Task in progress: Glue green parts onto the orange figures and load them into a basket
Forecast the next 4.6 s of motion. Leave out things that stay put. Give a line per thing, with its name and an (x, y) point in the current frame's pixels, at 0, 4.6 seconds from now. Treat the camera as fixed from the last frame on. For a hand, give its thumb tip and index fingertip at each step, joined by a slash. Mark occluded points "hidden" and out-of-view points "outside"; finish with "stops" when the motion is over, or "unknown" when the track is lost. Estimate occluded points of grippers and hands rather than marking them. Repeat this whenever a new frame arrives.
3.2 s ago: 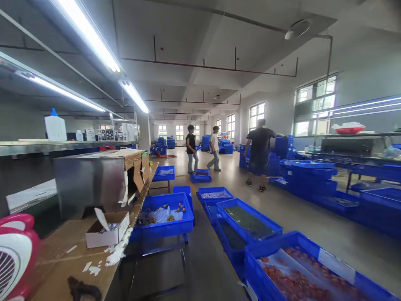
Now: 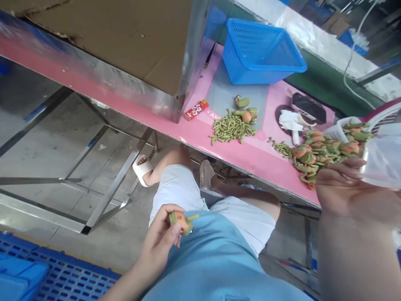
orange and green toy figure: (180, 222) (217, 241)
small green limb part: (193, 217) (232, 245)
left hand: (180, 219)/(182, 213) (227, 244)/(223, 237)
right hand: outside/(369, 159) outside/(387, 141)

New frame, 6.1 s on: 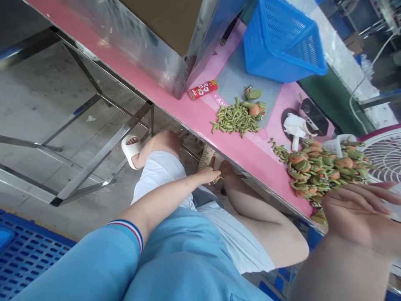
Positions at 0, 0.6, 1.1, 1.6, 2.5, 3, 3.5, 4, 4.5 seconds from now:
orange and green toy figure: (215, 177) (215, 184) (209, 184) (248, 230) (278, 258) (294, 219) (285, 213) stops
translucent glue bottle: hidden hidden outside (387, 235) outside hidden hidden outside outside
small green limb part: hidden hidden (215, 177) (248, 213) (283, 242) (297, 206) (290, 203) stops
left hand: (220, 173)/(218, 173) (221, 177)/(218, 175) (209, 180)/(206, 169) (259, 233)/(231, 217) (296, 263)/(259, 243) (314, 212)/(277, 208) (295, 204)/(272, 207) (294, 205)/(272, 209) (289, 204)/(274, 208)
right hand: outside outside/(395, 190) outside/(371, 201) outside/(341, 230) outside/(363, 269) unknown

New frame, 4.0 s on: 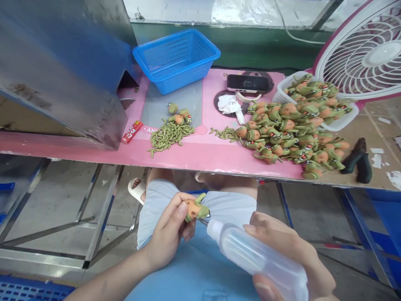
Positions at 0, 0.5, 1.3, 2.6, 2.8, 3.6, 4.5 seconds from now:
orange and green toy figure: (195, 210) (195, 208) (197, 208) (162, 184) (162, 186) (161, 193) (180, 191)
translucent glue bottle: (258, 258) (260, 251) hidden (214, 99) stops
small green limb part: (200, 198) (201, 197) (202, 197) (162, 173) (162, 174) (163, 181) (187, 178)
left hand: (187, 202)/(196, 207) (187, 201)/(197, 205) (190, 201)/(198, 205) (153, 179)/(164, 180) unknown
right hand: (262, 278)/(261, 229) (266, 268)/(257, 233) unknown

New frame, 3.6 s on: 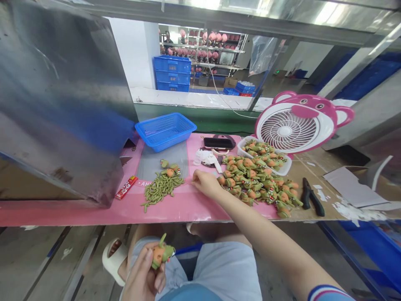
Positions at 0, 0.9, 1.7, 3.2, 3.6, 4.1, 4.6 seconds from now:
orange and green toy figure: (161, 254) (180, 249) (188, 259) (194, 267) (194, 268) (195, 270) (190, 253)
small green limb part: (163, 239) (185, 233) hidden hidden hidden hidden hidden
small green limb part: hidden (193, 213) (186, 247) hidden hidden hidden (185, 242)
left hand: (157, 245)/(162, 247) (172, 235)/(179, 242) (184, 236)/(187, 250) (191, 245)/(193, 258) (193, 245)/(194, 260) (194, 245)/(195, 263) (185, 234)/(187, 239)
right hand: (193, 183)/(193, 180) (195, 210)/(191, 210) (191, 248)/(185, 249) (199, 255)/(195, 255) (199, 256)/(201, 262) (200, 257)/(204, 267) (197, 265)/(200, 247)

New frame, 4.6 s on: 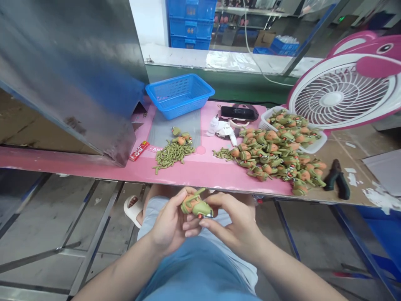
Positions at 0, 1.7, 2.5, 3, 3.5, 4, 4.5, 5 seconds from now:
orange and green toy figure: (176, 131) (176, 131) (180, 168) (184, 212) (193, 225) stops
translucent glue bottle: (212, 126) (212, 126) (226, 157) (246, 200) (249, 223) (254, 262) stops
left hand: (193, 190)/(194, 196) (169, 168)/(165, 182) (172, 125)/(171, 124) (178, 206)/(180, 207) (184, 223)/(189, 220) (184, 226)/(191, 219) stops
right hand: (203, 216)/(208, 203) (260, 142)/(268, 132) unknown

